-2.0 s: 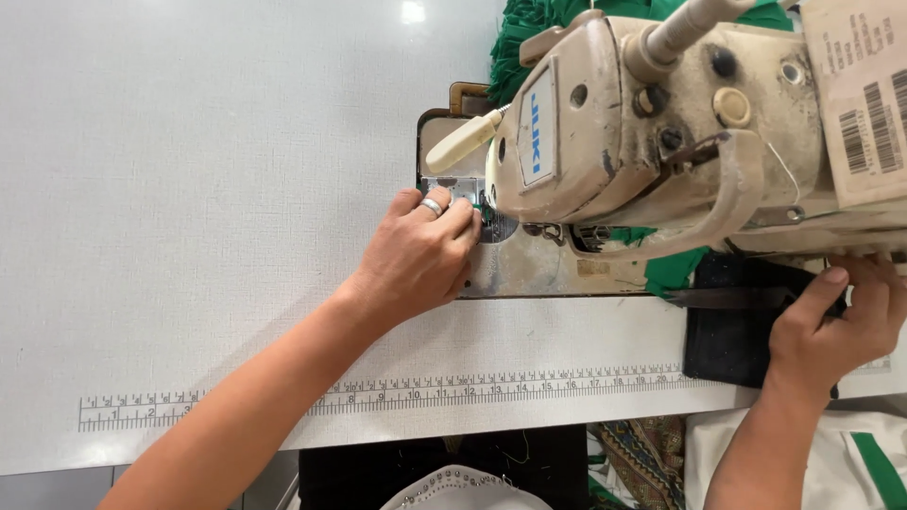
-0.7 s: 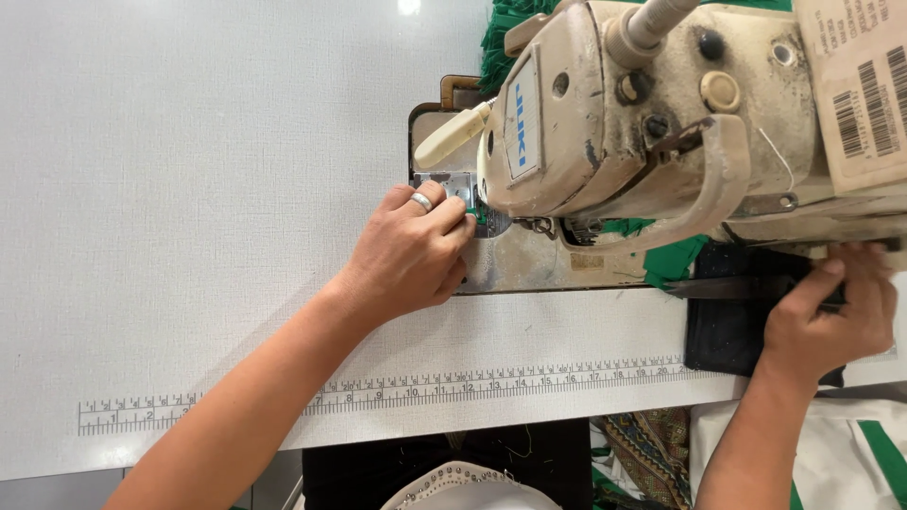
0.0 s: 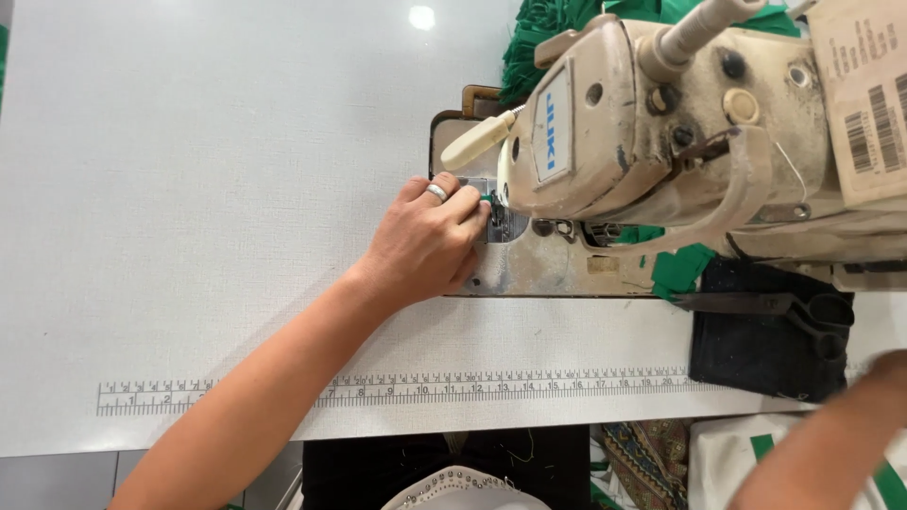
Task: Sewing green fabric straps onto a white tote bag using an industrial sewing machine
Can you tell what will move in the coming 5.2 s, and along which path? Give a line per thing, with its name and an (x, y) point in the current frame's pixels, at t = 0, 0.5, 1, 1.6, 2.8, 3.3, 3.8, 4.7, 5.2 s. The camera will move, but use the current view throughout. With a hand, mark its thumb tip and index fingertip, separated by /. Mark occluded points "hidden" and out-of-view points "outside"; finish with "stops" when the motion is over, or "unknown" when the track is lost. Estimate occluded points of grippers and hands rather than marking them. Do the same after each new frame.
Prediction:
black scissors: (787, 307) (787, 307) (787, 307) (764, 331) (548, 310) (546, 310) (563, 300) (800, 330) (799, 313)
small folded green fabric tab: (488, 200) (484, 196) hidden hidden (449, 183) (438, 205) (431, 251) (413, 207) (505, 281)
left hand: (475, 238)/(475, 217) (471, 225)/(472, 207) (451, 203)/(439, 186) (443, 209)/(445, 205) (438, 180)/(437, 186) (438, 190)/(432, 195) (443, 220)/(444, 228) (396, 180)/(413, 167) (492, 258)/(501, 243)

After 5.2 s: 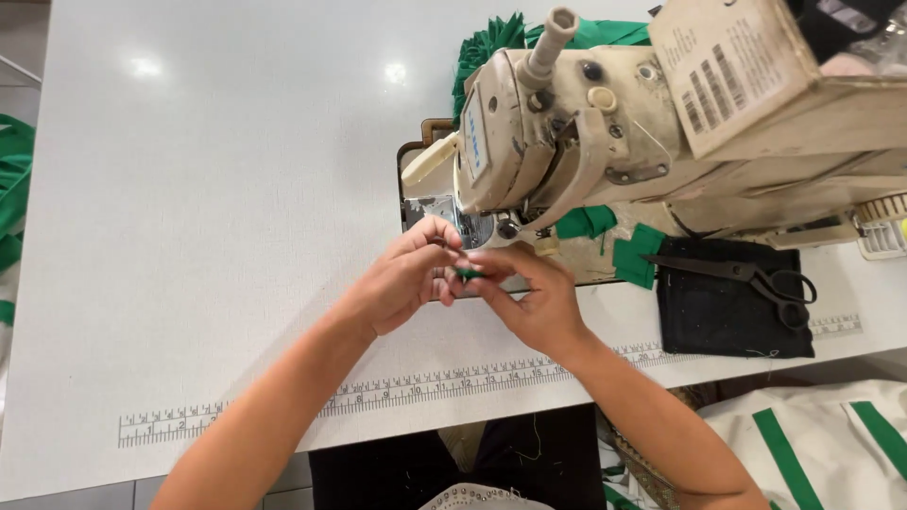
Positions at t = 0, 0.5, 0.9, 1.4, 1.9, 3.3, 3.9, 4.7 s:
small folded green fabric tab: (471, 273) (483, 264) (479, 262) (478, 266) (489, 271) (491, 261) (488, 269) (485, 260)
left hand: (457, 256)/(465, 243) (481, 267)/(474, 235) (476, 266)/(481, 238) (469, 264)/(482, 229) (482, 267)/(469, 238) (482, 263)/(463, 223) (474, 259)/(481, 252) (467, 248)/(487, 246)
right hand: (474, 281)/(474, 254) (487, 271)/(491, 257) (489, 265)/(480, 261) (490, 262)/(483, 255) (503, 254)/(497, 251) (496, 269)/(493, 249) (491, 271)/(489, 271) (716, 282)/(712, 251)

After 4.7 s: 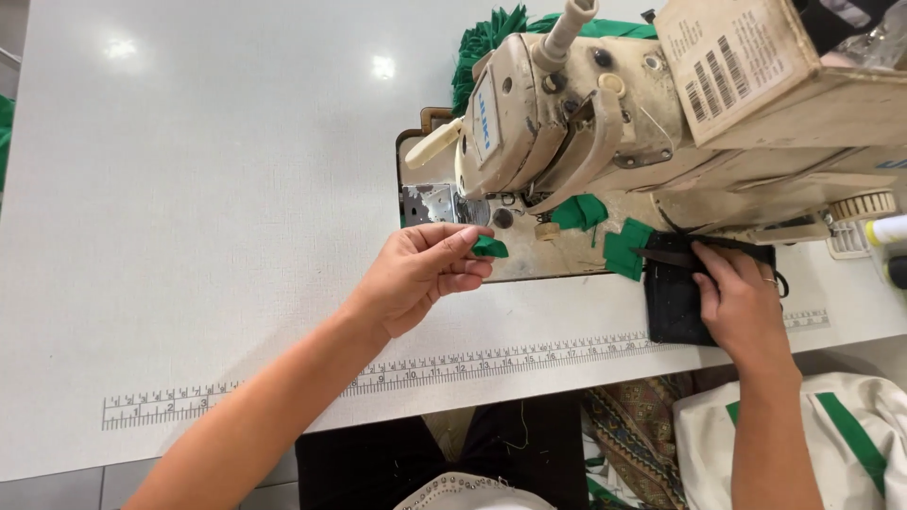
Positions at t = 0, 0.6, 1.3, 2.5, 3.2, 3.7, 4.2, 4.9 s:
black scissors: (720, 266) (581, 328) (559, 318) (722, 273) stops
small folded green fabric tab: (489, 248) (494, 245) (493, 248) (509, 276) (508, 278) (509, 277) (505, 270) (507, 268)
left hand: (473, 236)/(490, 235) (477, 240)/(492, 235) (487, 246)/(489, 242) (506, 282)/(493, 245) (491, 271)/(512, 258) (506, 280)/(510, 264) (497, 270)/(496, 259) (502, 278)/(504, 259)
right hand: (702, 278)/(699, 248) (551, 318)/(561, 306) (516, 303)/(528, 304) (508, 293)/(509, 259) (515, 285)/(516, 259) (529, 279)/(519, 266) (506, 285)/(531, 252) (510, 272)/(511, 269)

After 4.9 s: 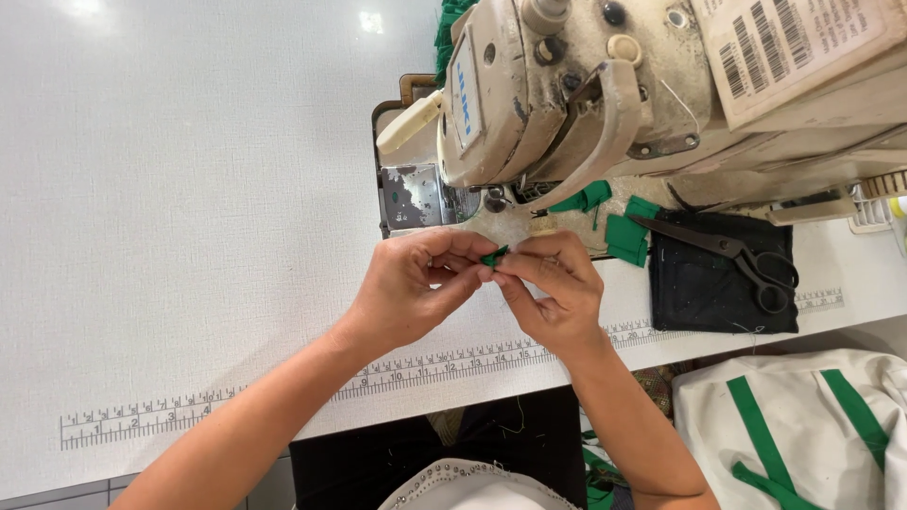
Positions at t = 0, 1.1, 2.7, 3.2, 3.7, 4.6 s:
small folded green fabric tab: (495, 258) (497, 263) hidden hidden (710, 187) (710, 187)
green fabric square: (626, 239) (626, 239) (626, 239) (626, 239) (621, 238) (534, 383)
left hand: (487, 273)/(490, 251) (482, 266)/(494, 246) (485, 279)/(473, 292) unknown
right hand: (496, 264)/(498, 262) (500, 265)/(503, 246) (636, 197)/(662, 176) (559, 223)/(554, 224) (637, 253)/(636, 236) (570, 389)/(556, 380)

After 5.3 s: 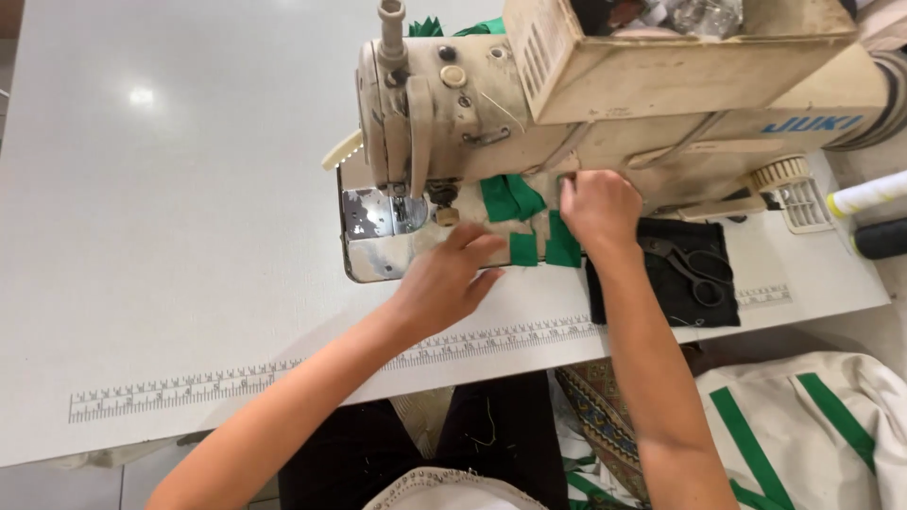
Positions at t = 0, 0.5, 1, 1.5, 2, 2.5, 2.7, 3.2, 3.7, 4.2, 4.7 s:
small folded green fabric tab: (568, 178) (410, 235) (413, 243) (441, 244) (475, 232) (462, 238) (453, 244) (453, 243) (448, 247) (436, 252) (342, 311)
white tote bag with green straps: hidden hidden hidden outside outside outside outside (44, 330) (22, 343) outside (91, 386)
left hand: (495, 271)/(503, 242) (423, 255)/(419, 238) (417, 251)/(419, 244) (188, 325)/(173, 290) outside outside (10, 429)/(23, 444) (267, 285)/(266, 243) outside/(46, 223) (68, 421)/outside (209, 379)/(235, 371)
right hand: (564, 190)/(571, 191) (432, 240)/(433, 243) (437, 253)/(438, 245) (460, 226)/(463, 226) (488, 214)/(493, 219) (479, 228)/(477, 228) (469, 237)/(470, 238) (462, 233)/(464, 228) (459, 239)/(459, 235) (447, 240)/(451, 241) (366, 296)/(357, 291)

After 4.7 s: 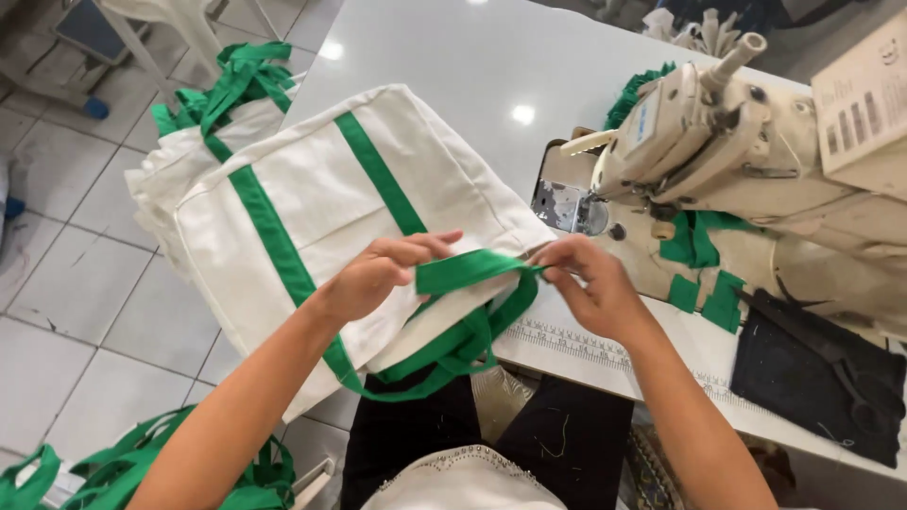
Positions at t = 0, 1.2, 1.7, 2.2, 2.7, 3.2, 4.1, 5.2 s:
small folded green fabric tab: (540, 268) (521, 257) (545, 228) (548, 237) (545, 240) (545, 246) (543, 244) (536, 238)
white tote bag with green straps: (354, 241) (378, 192) (377, 225) (375, 198) (380, 191) (383, 194) (374, 193) (391, 192)
left hand: (409, 278)/(426, 281) (461, 221)/(462, 222) (507, 247)/(504, 239) (529, 239)/(530, 242) (531, 243)/(532, 246) (531, 238)/(530, 247) (530, 236)/(528, 237) (533, 235)/(527, 231)
right hand: (546, 267)/(540, 260) (529, 256)/(527, 257) (558, 220)/(551, 222) (559, 229)/(552, 225) (552, 234)/(545, 232) (551, 236)/(544, 236) (552, 235)/(544, 237) (537, 239)/(534, 237)

